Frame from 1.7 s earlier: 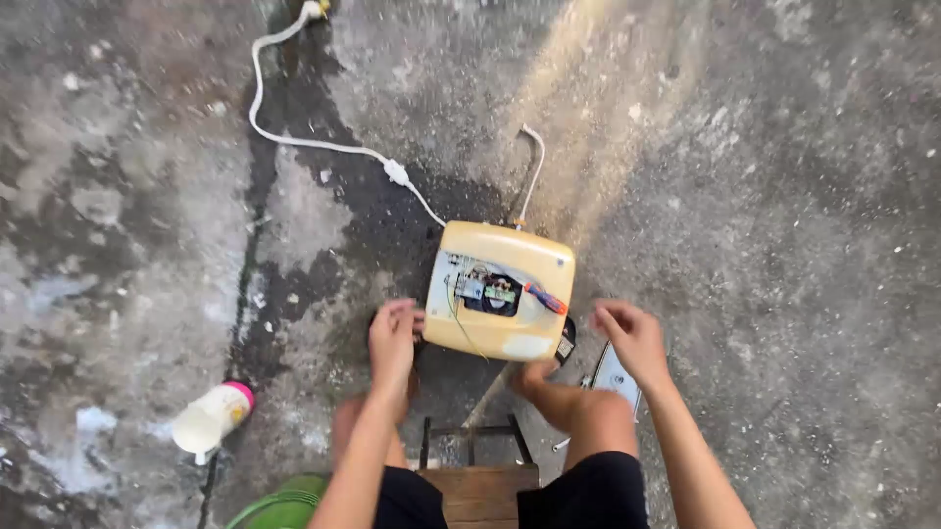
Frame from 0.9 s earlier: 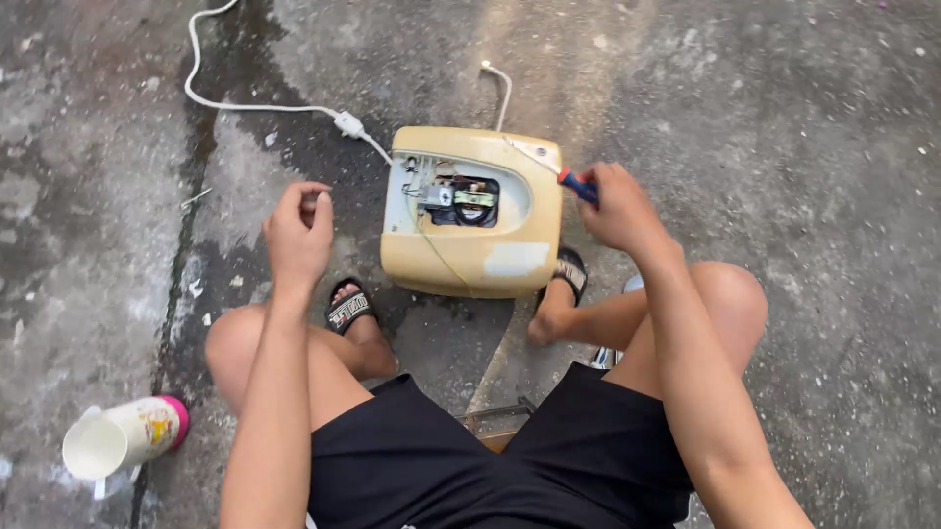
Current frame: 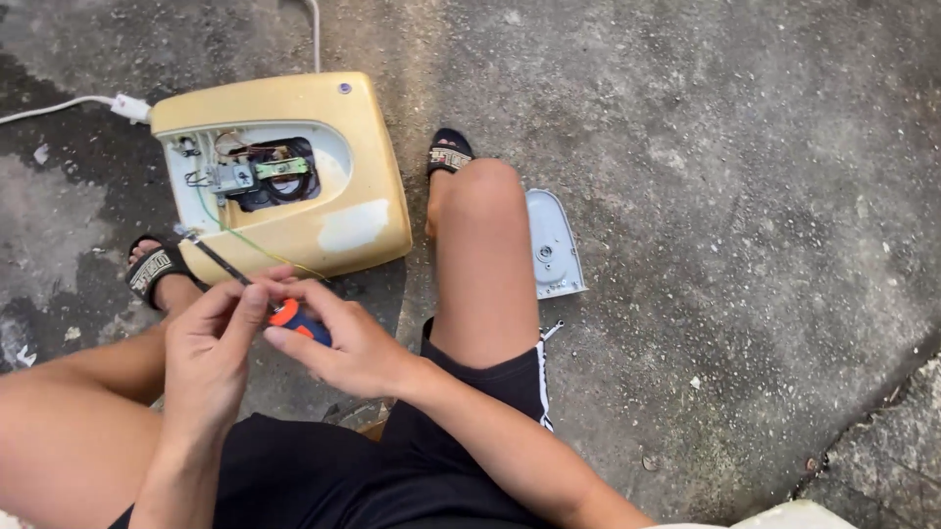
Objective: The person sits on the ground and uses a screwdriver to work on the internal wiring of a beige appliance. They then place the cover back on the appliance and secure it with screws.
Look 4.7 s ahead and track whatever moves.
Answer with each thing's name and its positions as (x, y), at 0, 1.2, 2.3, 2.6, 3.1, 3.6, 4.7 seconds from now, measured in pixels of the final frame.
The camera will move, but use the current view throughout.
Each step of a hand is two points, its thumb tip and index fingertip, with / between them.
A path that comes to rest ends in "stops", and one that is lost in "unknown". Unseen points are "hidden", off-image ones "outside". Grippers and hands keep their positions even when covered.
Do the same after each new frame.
orange and blue screwdriver: (276, 307) (330, 97) (336, 109) (335, 117) (276, 127) (286, 143) (301, 147)
green and yellow wire: (244, 240) (225, 238) (240, 208) (242, 203) (218, 203) (241, 199) (240, 198)
left hand: (260, 289)/(285, 294) (221, 251)/(231, 242) (270, 170)/(296, 179) (280, 160)/(299, 177) (277, 174)/(288, 176) (294, 172)/(305, 170) (290, 159)/(295, 165)
right hand: (275, 335)/(264, 291) (369, 107)/(371, 101) (365, 121)/(364, 111) (328, 134)/(338, 125) (272, 146)/(278, 149) (291, 164)/(289, 157) (312, 169)/(313, 161)

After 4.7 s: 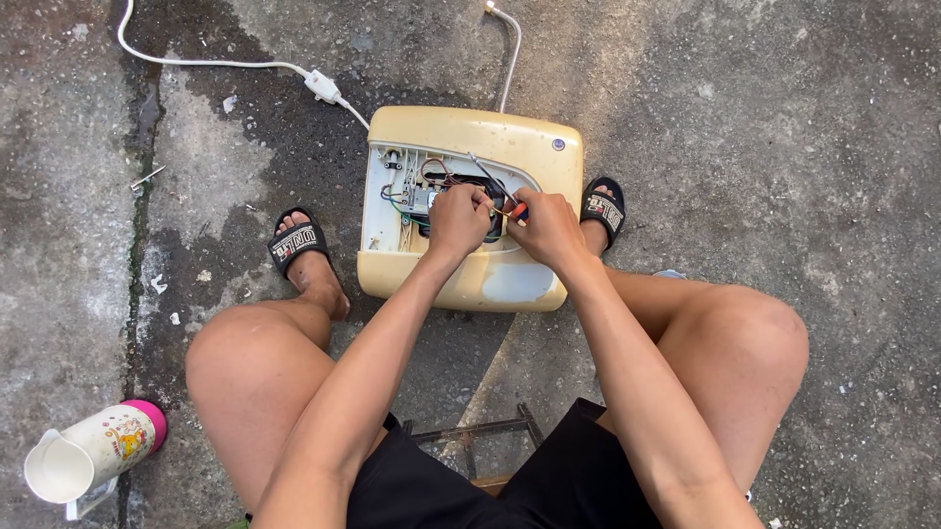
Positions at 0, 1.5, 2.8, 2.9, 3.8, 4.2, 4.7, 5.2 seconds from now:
green and yellow wire: (423, 223) (418, 219) (412, 219) (411, 220) (414, 222) (417, 232) (407, 246) (426, 245)
left hand: (487, 203)/(487, 208) (482, 208)/(485, 211) (486, 208)/(481, 222) (485, 209)/(482, 220) (485, 209)/(479, 222) (497, 239)/(497, 239) (475, 241)/(477, 245) (492, 244)/(494, 241)

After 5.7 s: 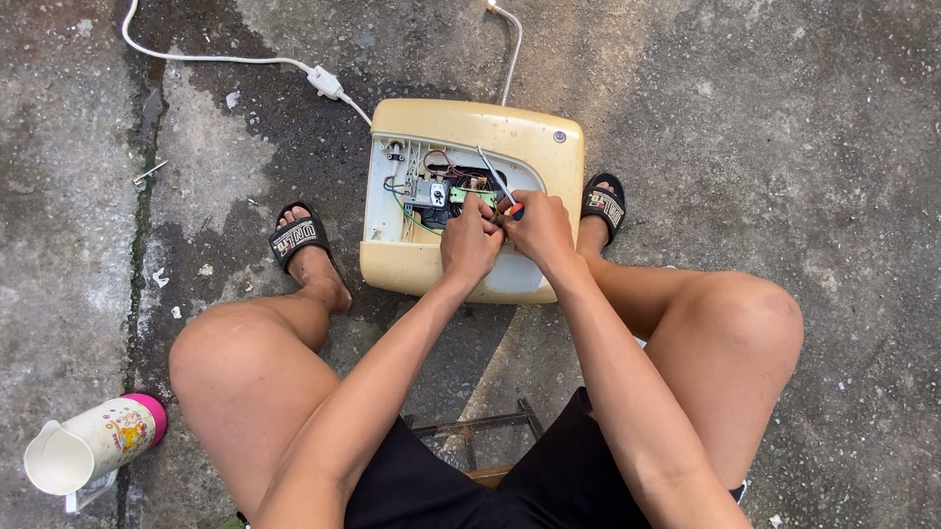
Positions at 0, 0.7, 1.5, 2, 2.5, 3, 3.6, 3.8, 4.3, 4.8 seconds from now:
orange and blue screwdriver: (513, 204) (515, 203) (513, 209) (519, 214) (626, 221) (791, 430) (695, 369) (692, 363) (691, 364) (674, 366)
green and yellow wire: (437, 232) (415, 222) (415, 225) (416, 230) (421, 232) (431, 229) (458, 241) stops
left hand: (499, 232)/(491, 222) (485, 196)/(473, 206) (492, 197)/(474, 205) (493, 196)/(473, 204) (496, 201)/(476, 207) (507, 211)/(487, 220) (463, 262)/(457, 263) (453, 258)/(450, 263) (462, 256)/(457, 263) (465, 257)/(463, 264)
right hand: (505, 220)/(501, 211) (505, 220)/(501, 212) (505, 224)/(503, 217) (502, 235)/(501, 221) (592, 217)/(587, 204) (770, 403)/(766, 412) (684, 378)/(689, 366) (691, 374)/(687, 372) (683, 372)/(685, 366) (671, 377)/(664, 371)

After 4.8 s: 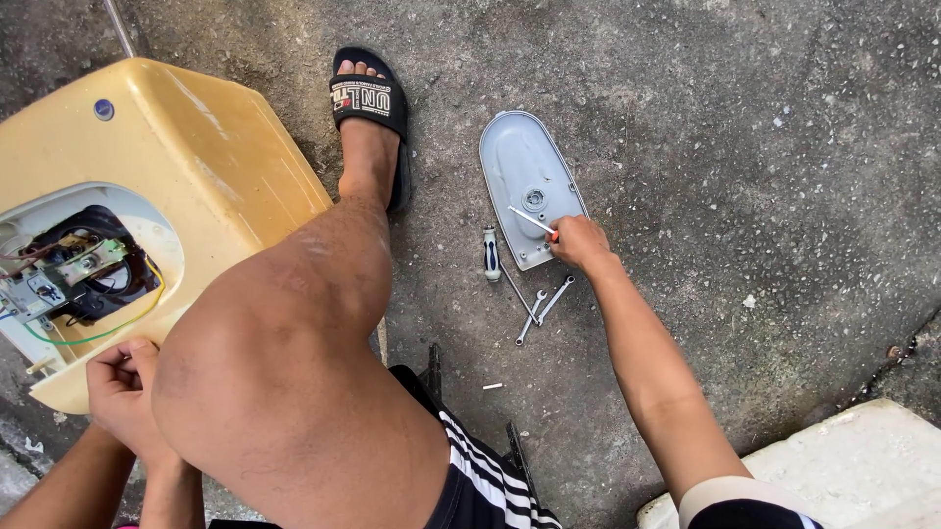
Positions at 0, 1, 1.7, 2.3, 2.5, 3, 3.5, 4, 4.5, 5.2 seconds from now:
orange and blue screwdriver: (553, 234) (541, 231) outside outside outside outside outside outside outside (116, 250)
small metal screw: hidden hidden outside outside outside outside outside outside outside (45, 277)
left hand: (135, 344)/(143, 350) (133, 339)/(140, 348) outside outside outside outside outside outside outside (39, 284)/(38, 273)
right hand: (554, 248)/(546, 244) (541, 241)/(541, 245) outside outside outside outside outside outside outside (130, 291)/(134, 267)

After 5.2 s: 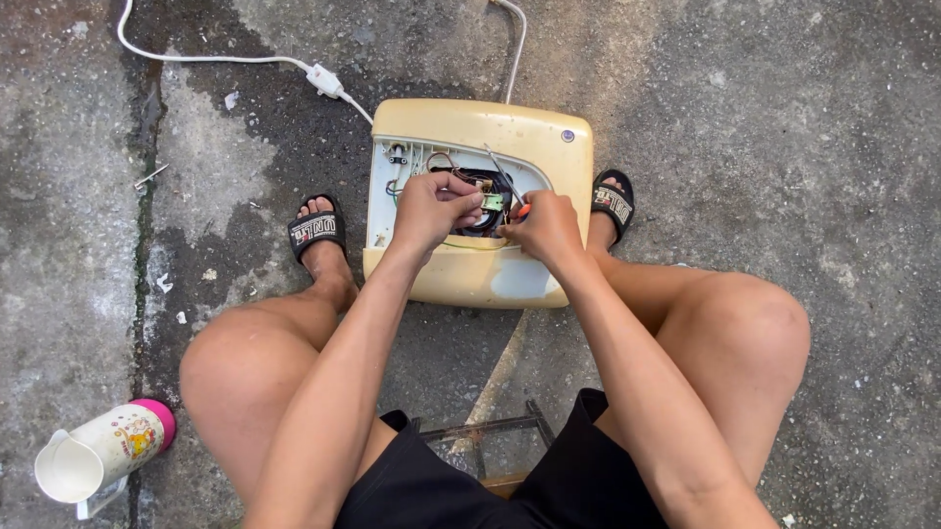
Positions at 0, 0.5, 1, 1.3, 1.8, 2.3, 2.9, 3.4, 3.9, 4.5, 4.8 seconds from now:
orange and blue screwdriver: (522, 206) (535, 198) (535, 205) (534, 205) (530, 211) (523, 209) (523, 209) (523, 209) (603, 171) (558, 203) (553, 201)
green and yellow wire: (462, 245) (466, 237) (470, 242) (475, 242) (474, 244) (474, 243) (423, 230) (420, 233) (429, 238) stops
small metal screw: (484, 195) (490, 198) (503, 202) (506, 200) hidden hidden hidden hidden hidden hidden hidden
left hand: (481, 198)/(478, 191) (486, 201)/(489, 194) (498, 201)/(504, 197) (499, 198)/(501, 193) (504, 203)/(504, 200) (495, 200)/(498, 196) (499, 199)/(497, 204) (496, 204)/(496, 201) stops
right hand: (506, 232)/(515, 220) (519, 216)/(520, 206) (524, 221)/(523, 211) (527, 220)/(521, 212) (519, 228)/(513, 220) (511, 226)/(508, 218) (513, 223)/(509, 216) (512, 222)/(510, 213) (616, 204)/(615, 166) (575, 211)/(570, 199) (570, 209)/(565, 197)

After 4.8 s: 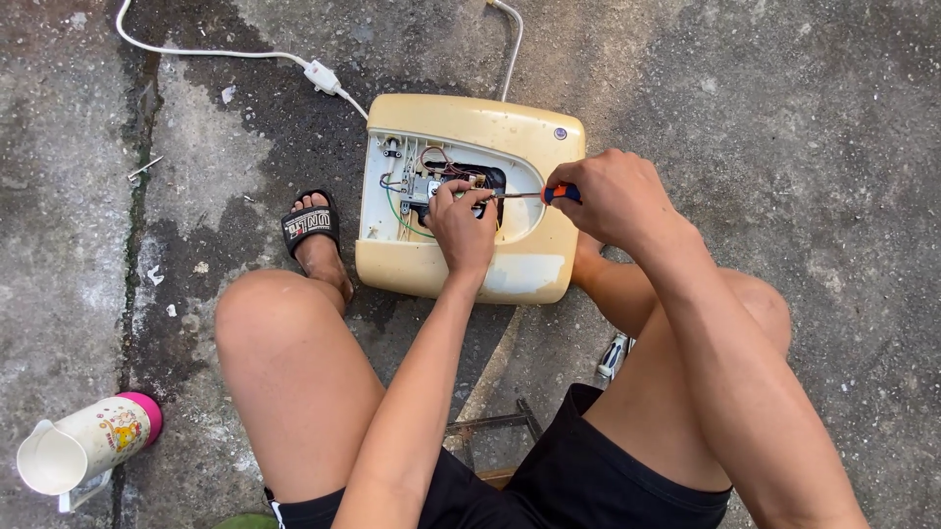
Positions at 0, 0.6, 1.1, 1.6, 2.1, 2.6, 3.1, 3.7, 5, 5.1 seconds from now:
orange and blue screwdriver: (545, 194) (485, 176) (492, 182) (499, 181) (497, 180) (502, 179) (505, 179) (499, 180) stops
left hand: (491, 202)/(489, 195) (492, 200)/(488, 195) (493, 201)/(490, 195) (493, 201)/(490, 193) (493, 198)/(488, 192) (504, 227)/(482, 223) (491, 225)/(490, 228) (488, 224)/(488, 225) (498, 204)/(488, 216) (497, 203)/(488, 214)
right hand: (562, 201)/(558, 190) (514, 175)/(511, 183) (498, 179)/(510, 154) (516, 183)/(514, 160) (526, 162)/(513, 163) (529, 179)/(518, 161) (514, 181)/(526, 155) (512, 165)/(512, 155) (519, 183)/(516, 159) (517, 184)/(515, 160)

